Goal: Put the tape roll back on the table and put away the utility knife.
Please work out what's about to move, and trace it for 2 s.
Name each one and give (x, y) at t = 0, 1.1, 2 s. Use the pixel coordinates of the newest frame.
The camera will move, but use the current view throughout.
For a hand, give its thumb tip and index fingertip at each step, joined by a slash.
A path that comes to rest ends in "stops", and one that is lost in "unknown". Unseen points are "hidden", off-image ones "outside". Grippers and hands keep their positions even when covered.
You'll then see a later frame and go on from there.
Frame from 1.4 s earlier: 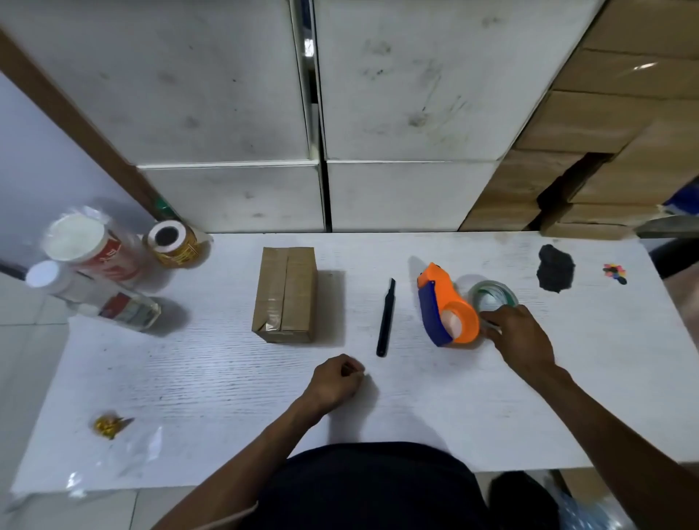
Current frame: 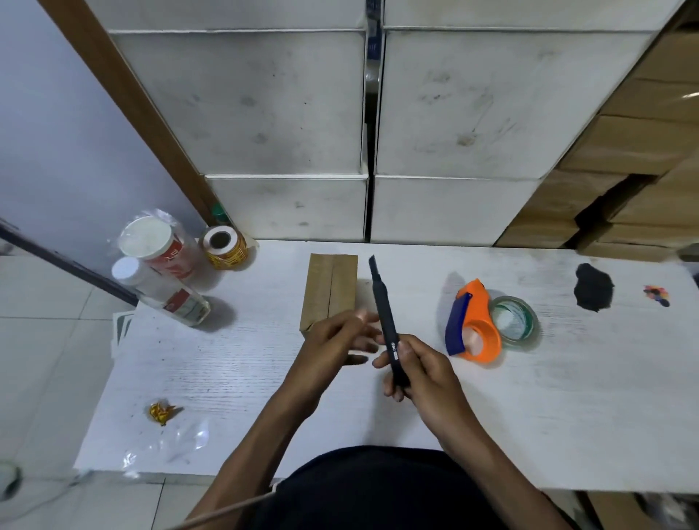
black utility knife: (388, 326) (369, 287) (393, 309)
left hand: (363, 312)/(382, 323) (370, 272)/(392, 289) (390, 319)/(401, 298)
right hand: (402, 342)/(378, 350) (368, 323)/(355, 348) (391, 337)/(385, 333)

